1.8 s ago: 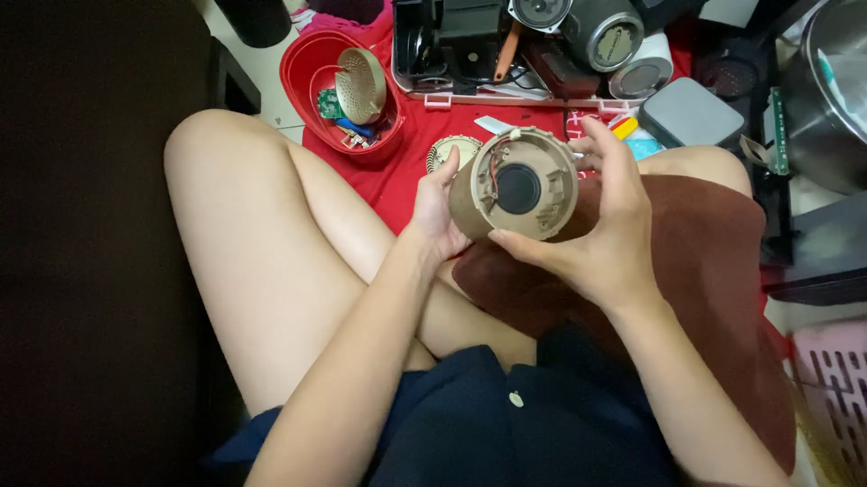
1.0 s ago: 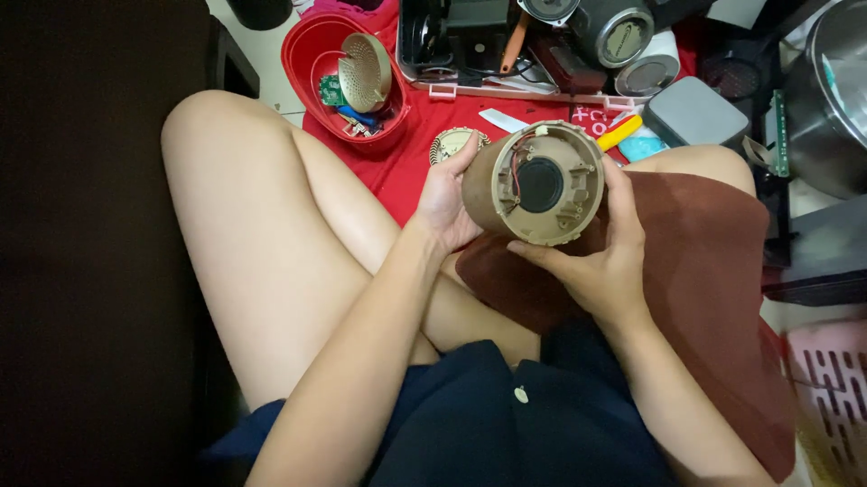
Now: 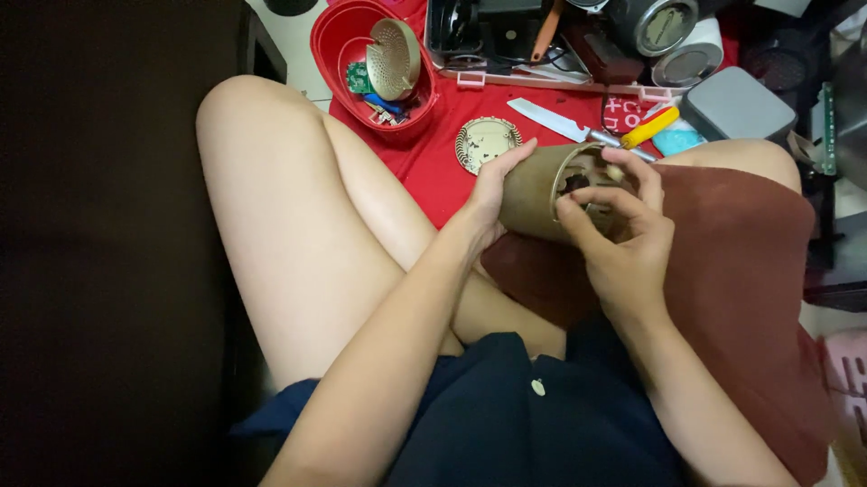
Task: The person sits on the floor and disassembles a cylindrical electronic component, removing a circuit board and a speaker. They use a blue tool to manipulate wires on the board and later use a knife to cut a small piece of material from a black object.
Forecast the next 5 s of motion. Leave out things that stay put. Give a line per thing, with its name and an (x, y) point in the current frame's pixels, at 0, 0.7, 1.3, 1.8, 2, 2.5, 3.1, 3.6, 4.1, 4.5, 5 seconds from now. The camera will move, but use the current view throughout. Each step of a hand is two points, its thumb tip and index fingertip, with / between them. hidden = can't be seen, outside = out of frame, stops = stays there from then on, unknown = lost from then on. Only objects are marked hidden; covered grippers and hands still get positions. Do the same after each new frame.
tan cylindrical speaker housing: (558, 192) (565, 190) (566, 194) (567, 195) (567, 194) (556, 194) (528, 199) (474, 200) (455, 203) (458, 204) (452, 200)
left hand: (526, 142)/(549, 164) (530, 143)/(545, 161) (533, 148)/(546, 165) (534, 149)/(549, 165) (535, 150)/(547, 165) (524, 145)/(536, 160) (501, 164)/(465, 166) (446, 156)/(420, 141) (447, 218)/(454, 217) (451, 220)/(447, 213) (456, 205)/(443, 202)
right hand: (561, 209)/(570, 204) (593, 199)/(587, 213) (592, 209)/(588, 225) (593, 213)/(588, 228) (593, 212)/(588, 227) (587, 196)/(582, 201) (533, 210)/(538, 217) (448, 222)/(456, 223) (446, 222)/(442, 217) (471, 245)/(491, 190) (469, 241)/(475, 181)

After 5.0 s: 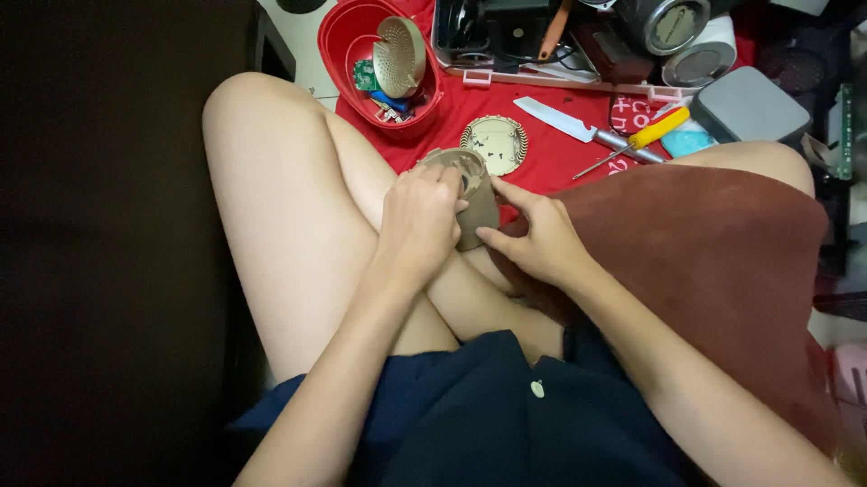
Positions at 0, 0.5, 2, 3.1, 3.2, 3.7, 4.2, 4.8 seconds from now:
gold perforated speaker grille cap: (398, 57) (398, 57) (413, 39) (417, 50) (418, 44) (402, 94) stops
blue cylindrical battery: (389, 101) (389, 101) hidden hidden hidden (431, 23) (462, 211) (518, 254)
green circuit board: (366, 74) (366, 74) hidden hidden hidden hidden (507, 225) (551, 265)
left hand: (467, 201)/(453, 198) (475, 210)/(463, 204) (422, 71)/(408, 68) (416, 53)/(417, 46) (405, 49)/(403, 30) outside (452, 180)/(456, 175) (511, 214)/(529, 201)
right hand: (479, 238)/(487, 178) (484, 231)/(495, 185) (509, 173)/(499, 179) (512, 181)/(502, 187) (517, 185)/(504, 191) (518, 201)/(510, 195) (515, 215)/(511, 206) (580, 239)/(550, 207)

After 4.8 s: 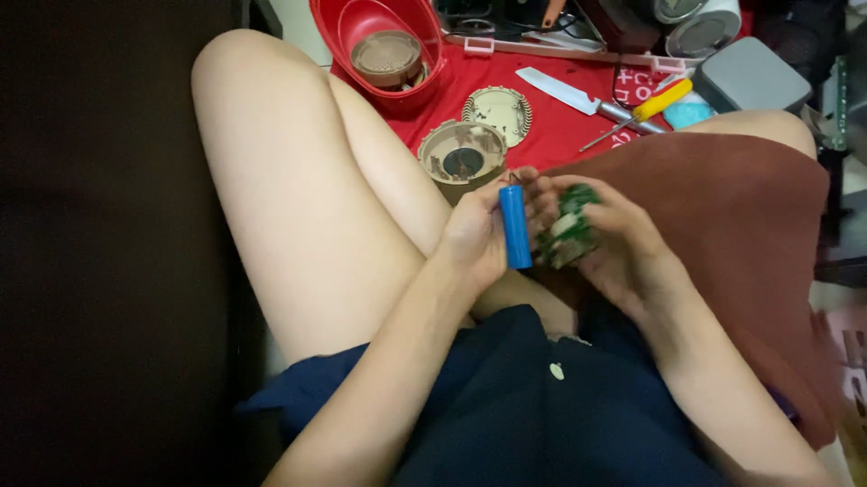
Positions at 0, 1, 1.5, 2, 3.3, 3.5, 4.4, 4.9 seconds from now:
blue cylindrical battery: (515, 227) (534, 214) (542, 209) (547, 209) (541, 201) (544, 202) stops
green circuit board: (569, 226) (640, 188) (633, 191) (638, 189) (654, 191) (660, 191) (659, 199) (636, 199)
left hand: (510, 184)/(529, 170) (534, 188)/(535, 181) (537, 179)/(552, 165) (539, 176)/(560, 170) (547, 167)/(575, 163) (551, 176)/(583, 172) (552, 179)/(580, 177) (611, 233)/(602, 217)
right hand: (590, 203)/(553, 175) (703, 143)/(628, 181) (698, 145)/(620, 182) (699, 145)/(618, 181) (721, 149)/(626, 160) (728, 152)/(620, 146) (717, 168)/(628, 138) (675, 170)/(622, 146)

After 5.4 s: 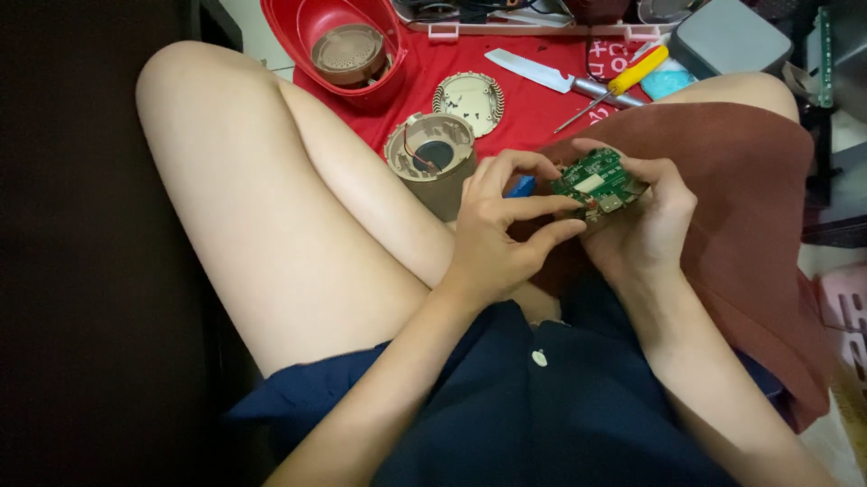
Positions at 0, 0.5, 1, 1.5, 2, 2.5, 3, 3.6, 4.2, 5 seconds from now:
blue cylindrical battery: (519, 192) (520, 192) (517, 194) (512, 206) (511, 206) (510, 207) (559, 185) (548, 192) (483, 151) (472, 163)
green circuit board: (597, 184) (600, 182) (602, 177) (592, 183) (597, 177) (593, 176) (658, 193) (691, 201) (580, 210) (595, 195)
left hand: (586, 221)/(579, 204) (588, 212)/(579, 197) (586, 205)/(585, 183) (571, 208)/(564, 194) (574, 198)/(562, 178) (568, 199)/(565, 181) (540, 226)/(540, 188) (564, 210)/(573, 191) (468, 138)/(482, 153) (434, 130)/(467, 159)
right hand: (635, 148)/(586, 142) (632, 153)/(593, 141) (631, 136)/(577, 143) (619, 144)/(575, 163) (633, 138)/(587, 154) (625, 143)/(587, 147) (714, 146)/(612, 135) (745, 150)/(650, 142) (613, 162)/(533, 168) (640, 149)/(543, 140)

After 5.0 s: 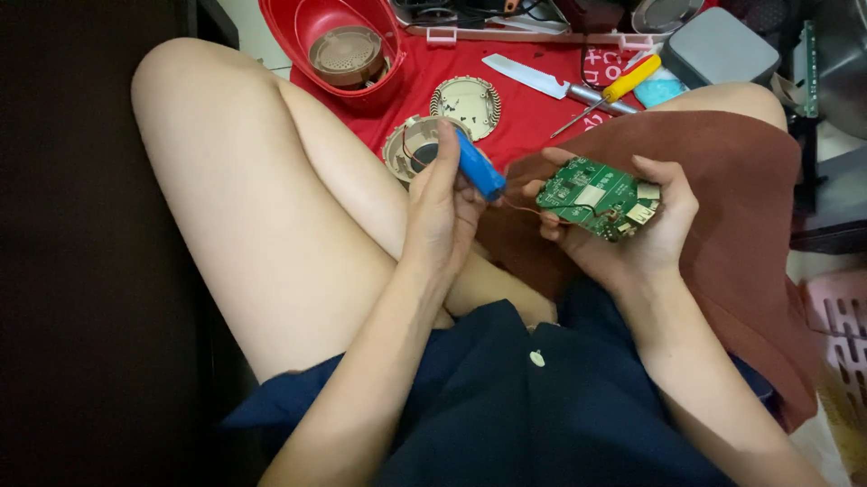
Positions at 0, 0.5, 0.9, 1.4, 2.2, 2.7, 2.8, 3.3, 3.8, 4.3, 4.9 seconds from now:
gold perforated speaker grille cap: (347, 54) (347, 54) (347, 54) (347, 54) (347, 54) (347, 54) (347, 54) (347, 54) (332, 44) outside (361, 37)
blue cylindrical battery: (475, 164) (487, 170) (518, 185) (488, 216) (481, 188) (477, 174) (487, 172) (500, 178) (499, 172) (503, 176) (509, 175)
green circuit board: (597, 198) (600, 200) (596, 198) (554, 215) (542, 216) (522, 243) (535, 252) (545, 252) (542, 244) (544, 250) (552, 253)
left hand: (437, 130)/(470, 159) (448, 134)/(501, 152) (534, 187)/(547, 167) (500, 141)/(529, 172) (497, 157)/(509, 203) (494, 151)/(506, 189) (506, 155)/(513, 191) (520, 175)/(525, 188) (512, 165)/(521, 182) (513, 165)/(524, 192) (522, 162)/(528, 171)
right hand: (644, 153)/(546, 142) (646, 153)/(552, 140) (642, 155)/(550, 143) (576, 171)/(531, 165) (555, 164)/(515, 184) (489, 209)/(496, 193) (479, 199)/(508, 191) (397, 81)/(398, 60) (354, 71)/(342, 49) outside (371, 24)/outside

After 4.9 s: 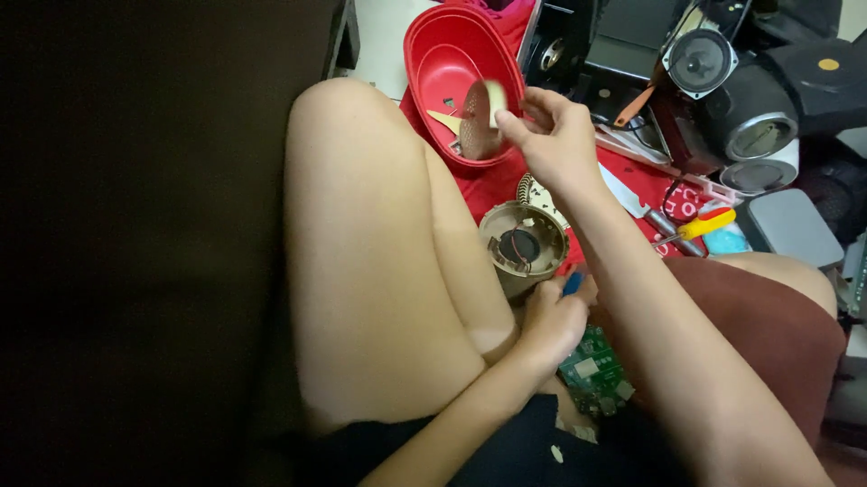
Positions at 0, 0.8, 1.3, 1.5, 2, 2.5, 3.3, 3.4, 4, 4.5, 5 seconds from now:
gold perforated speaker grille cap: (484, 119) (462, 117) stops
blue cylindrical battery: (573, 283) (569, 305) (587, 300) (586, 296) (582, 298) (631, 297) (683, 285) (678, 287) (650, 268) (663, 300) (680, 304)
green circuit board: (593, 372) (586, 382) (597, 386) (594, 385) (583, 384) (587, 385) (582, 360) (578, 361) (565, 347) (553, 306) (567, 323)
left hand: (592, 279)/(589, 283) (591, 275)/(594, 299) (624, 288)/(629, 290) (618, 288)/(619, 281) (614, 283)/(597, 261) (526, 248)/(539, 240) (546, 264)/(540, 254) (545, 274)/(543, 247) (566, 272)/(561, 272) (556, 272)/(555, 270) (573, 284)/(570, 281)
right hand: (504, 119)/(521, 94) (628, 276)/(605, 295) (617, 278)/(587, 277) (624, 283)/(588, 273) (587, 323)/(576, 284) (649, 322)/(613, 284) (718, 283)/(685, 272) (707, 278)/(672, 271) (688, 268)/(641, 253) (661, 264)/(645, 292) (677, 261)/(655, 297)

